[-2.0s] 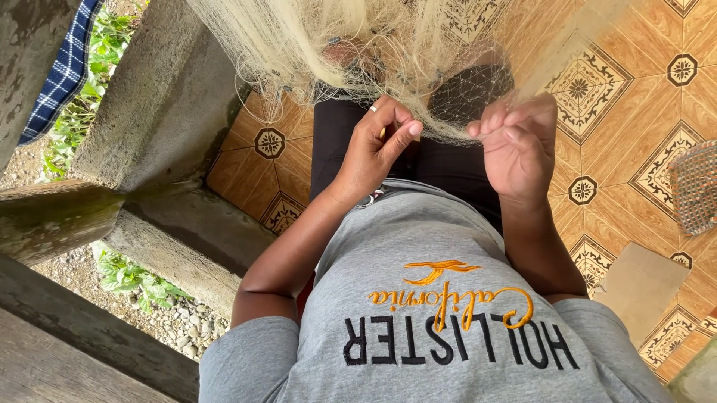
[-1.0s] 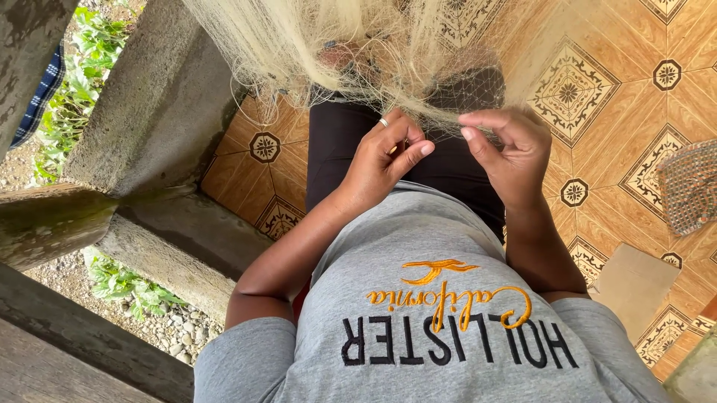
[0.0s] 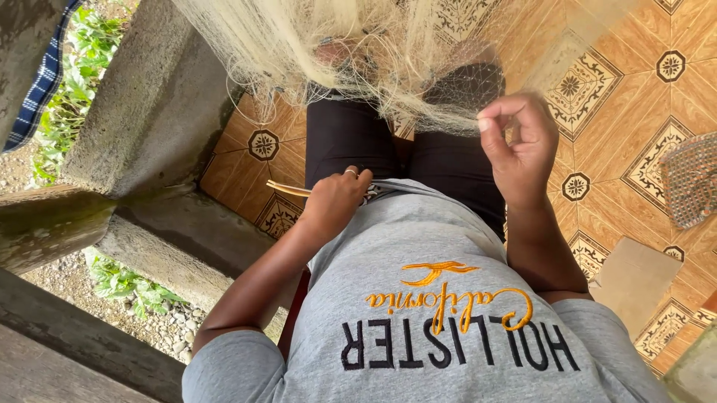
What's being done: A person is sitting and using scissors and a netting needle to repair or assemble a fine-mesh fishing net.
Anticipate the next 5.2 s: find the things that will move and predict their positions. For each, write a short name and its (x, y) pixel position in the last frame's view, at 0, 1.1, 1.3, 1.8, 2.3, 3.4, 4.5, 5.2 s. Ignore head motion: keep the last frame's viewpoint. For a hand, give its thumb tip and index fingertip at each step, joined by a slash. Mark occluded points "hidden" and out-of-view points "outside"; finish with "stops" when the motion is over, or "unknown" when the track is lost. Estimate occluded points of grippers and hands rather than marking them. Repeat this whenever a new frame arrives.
scissors with purple and white handles: (373, 191) (437, 180) (438, 182) (441, 184) (446, 185) (440, 183) (424, 121) (412, 165)
orange netting needle: (305, 193) (360, 194) (369, 197) hidden hidden hidden (377, 139) (370, 157)
left hand: (351, 198)/(356, 188) (431, 207)/(432, 174) (435, 209)/(436, 178) (442, 205)/(442, 189) (447, 206)/(448, 196) (442, 205)/(447, 193) (435, 140)/(439, 124) (426, 178)/(424, 159)
right hand: (486, 115)/(483, 114) (481, 118)/(479, 118) (483, 118)/(481, 118) (485, 123)/(485, 123) (492, 120)/(491, 122) (501, 116)/(497, 102) (501, 121)/(494, 119) (478, 124)/(478, 92)

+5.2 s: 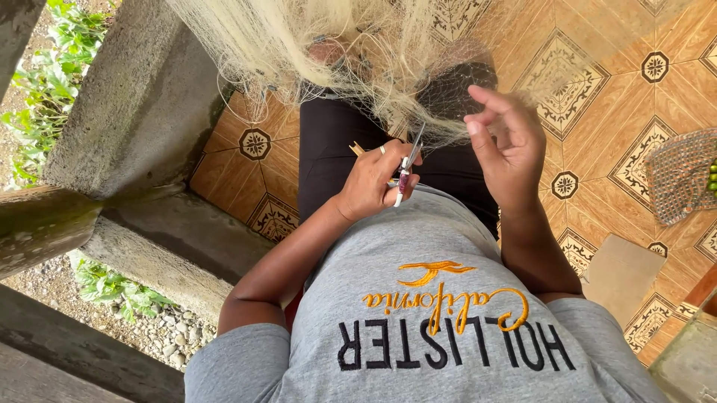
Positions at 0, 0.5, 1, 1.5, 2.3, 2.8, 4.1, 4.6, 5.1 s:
cream fine-mesh fishing net: (354, 54) (354, 51) (353, 48) (353, 55) (356, 50) (359, 38) (349, 0) (328, 13) (322, 28)
scissors with purple and white handles: (407, 163) (413, 176) (410, 175) (389, 153) (377, 184) (369, 188) (366, 194) stops
orange netting needle: (365, 156) (368, 160) (368, 162) (342, 175) (312, 190) hidden (366, 110) (346, 131) (340, 142)
left hand: (422, 177)/(419, 158) (424, 188)/(422, 167) (422, 189)/(424, 166) (404, 163)/(387, 131) (354, 177)/(364, 177) (359, 187)/(365, 162) (398, 97)/(396, 104) (378, 118)/(376, 125) (372, 128)/(369, 137)
right hand: (474, 122)/(473, 91) (479, 125)/(469, 100) (485, 122)/(476, 106) (485, 111)/(471, 107) (505, 109)/(514, 82) (508, 129)/(491, 101) (510, 134)/(493, 103) (495, 128)/(488, 106) (497, 122)/(491, 98)

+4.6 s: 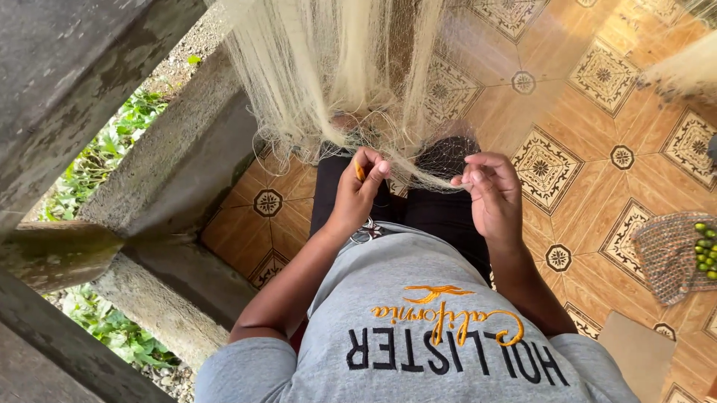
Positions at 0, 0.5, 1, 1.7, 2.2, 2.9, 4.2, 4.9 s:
cream fine-mesh fishing net: (353, 90) (347, 99) (350, 106) (351, 108) (349, 111) (372, 105) stops
scissors with purple and white handles: (370, 231) (370, 231) (370, 231) hidden hidden (373, 234) (409, 208) (405, 204)
orange netting needle: (360, 171) (354, 179) (359, 181) (370, 187) (371, 188) (331, 227) (344, 211) (341, 211)
left hand: (385, 162)/(383, 169) (379, 169)/(377, 177) (385, 170)/(383, 180) (399, 181)/(396, 188) (399, 180)/(396, 185) (358, 232)/(362, 229) (397, 226)/(395, 199) (389, 221)/(392, 193)
right hand: (475, 174)/(469, 158) (476, 170)/(471, 153) (464, 168)/(454, 154) (438, 173)/(445, 159) (441, 170)/(447, 164) (453, 171)/(457, 172) (445, 183)/(444, 181) (444, 185)/(442, 184)

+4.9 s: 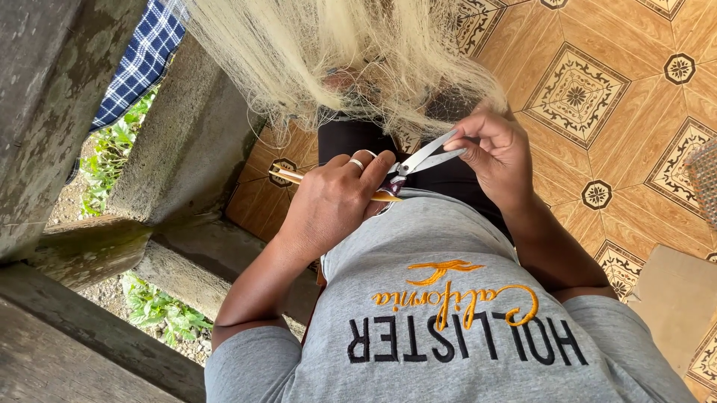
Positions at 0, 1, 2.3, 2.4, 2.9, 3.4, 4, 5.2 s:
cream fine-mesh fishing net: (358, 62) (359, 64) (342, 69) (342, 69) (345, 69) (346, 70) (338, 72) (339, 76)
scissors with purple and white handles: (404, 170) (400, 170) (424, 155) (424, 155) (423, 155) (421, 157) (424, 197) (376, 155)
orange netting needle: (335, 185) (332, 190) (361, 171) (361, 171) (361, 171) (362, 173) (359, 197) (352, 177)
left hand: (390, 189)/(390, 158) (378, 192)/(384, 164) (405, 168)/(414, 144) (406, 169)/(415, 144) (408, 169)/(414, 145) (409, 170)/(415, 152) (410, 211)/(416, 180) (393, 171)/(374, 145)
right hand: (450, 141)/(449, 138) (443, 147)/(445, 143) (424, 156)/(430, 152) (424, 156)/(431, 151) (423, 156)/(443, 157) (420, 156)/(442, 154) (415, 175)/(400, 170) (418, 127)/(410, 125)

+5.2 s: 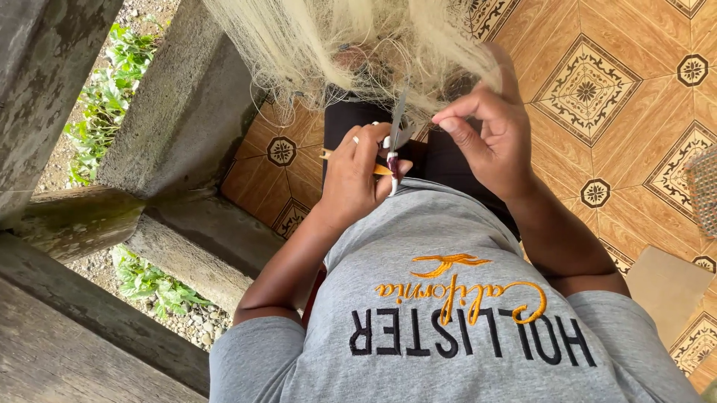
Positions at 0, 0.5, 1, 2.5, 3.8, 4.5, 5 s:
cream fine-mesh fishing net: (361, 54) (355, 41) (353, 43) (358, 46) (344, 51) (344, 55) (344, 58)
scissors with purple and white handles: (394, 143) (424, 150) (426, 141) (431, 150) (399, 127) (423, 134) (418, 122)
orange netting needle: (364, 165) (376, 170) (380, 165) (389, 175) (369, 161) (366, 151) (373, 147)
left hand: (409, 160)/(390, 132) (424, 171)/(415, 140) (426, 163)/(418, 133) (430, 172)/(425, 143) (412, 140)/(400, 125) (417, 141)/(417, 121) (412, 136)/(417, 113)
right hand: (441, 116)/(433, 114) (454, 109)/(450, 106) (454, 112)/(451, 109) (463, 102)/(461, 98) (432, 118)/(444, 124) (432, 127)/(435, 127) (428, 129)/(434, 131)

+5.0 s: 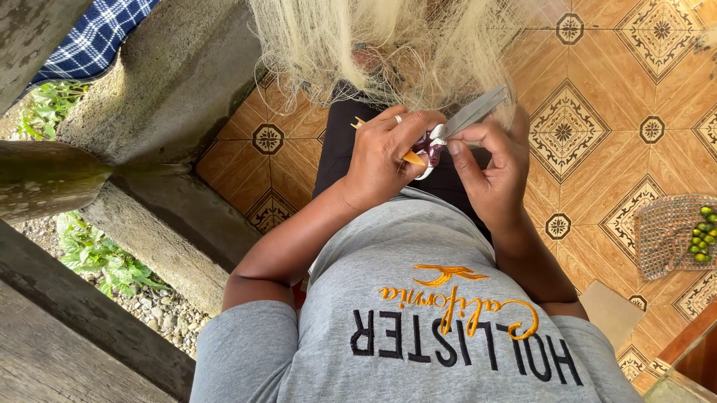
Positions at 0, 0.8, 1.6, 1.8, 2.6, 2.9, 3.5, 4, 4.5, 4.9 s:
cream fine-mesh fishing net: (383, 54) (394, 49) (392, 53) (391, 53) (390, 53) (392, 60) (407, 66) (410, 47) stops
scissors with purple and white handles: (445, 132) (420, 161) (440, 163) (438, 161) (438, 163) (429, 165) (390, 196) (394, 187) stops
orange netting needle: (394, 149) (373, 173) (386, 178) (386, 178) (386, 179) (381, 180) (358, 183) (387, 177) (374, 164) (441, 80)
left hand: (434, 145)/(447, 123) (417, 178)/(415, 150) (432, 183)/(430, 158) (431, 182)/(429, 158) (430, 182)/(429, 159) (417, 190)/(421, 171) (378, 187)/(380, 192) (387, 196)/(385, 179) (405, 170)/(403, 163) (470, 91)/(462, 74)
right hand: (453, 141)/(458, 144) (478, 133)/(479, 137) (478, 144)/(477, 143) (478, 144)/(478, 145) (475, 140)/(483, 147) (477, 134)/(478, 140) (508, 115)/(501, 110) (536, 115)/(546, 100) (552, 115)/(569, 96) (548, 120)/(560, 98)

